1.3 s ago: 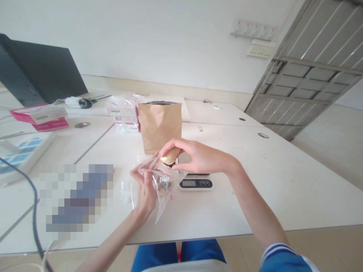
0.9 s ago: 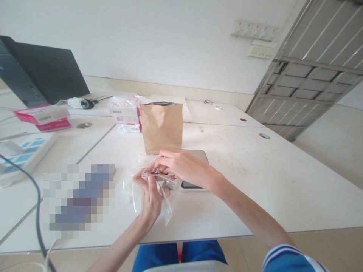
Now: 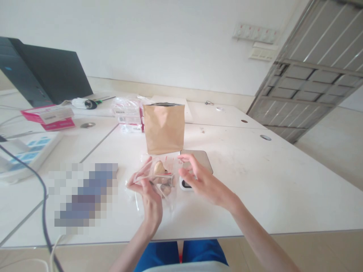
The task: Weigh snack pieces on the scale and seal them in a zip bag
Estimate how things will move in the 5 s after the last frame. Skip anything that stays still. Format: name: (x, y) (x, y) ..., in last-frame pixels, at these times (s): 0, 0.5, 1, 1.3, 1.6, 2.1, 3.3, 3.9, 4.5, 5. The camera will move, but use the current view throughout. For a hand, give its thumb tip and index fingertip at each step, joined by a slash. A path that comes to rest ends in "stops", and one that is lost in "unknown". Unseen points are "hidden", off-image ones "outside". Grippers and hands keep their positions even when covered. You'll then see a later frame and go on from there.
clear zip bag with red seal: (162, 185) (176, 180) (173, 183) (176, 179) (173, 186) (170, 187) (183, 182) (184, 185) (184, 191) (183, 194)
left hand: (144, 175)/(153, 164) (159, 172)/(163, 170) (153, 165)/(156, 168) (154, 164)/(159, 169) (166, 172)/(171, 172) (151, 171)/(155, 169) (158, 169)/(161, 171) (162, 169)/(164, 171) (165, 175)/(167, 179) (166, 179)/(166, 182)
right hand: (176, 174)/(176, 161) (189, 173)/(193, 152) (195, 173)/(196, 165) (202, 170)/(201, 162) (186, 185)/(175, 186) (181, 186)/(180, 185) (211, 168)/(200, 175) (211, 170)/(202, 175) (207, 175)/(202, 178) (205, 178)/(202, 180)

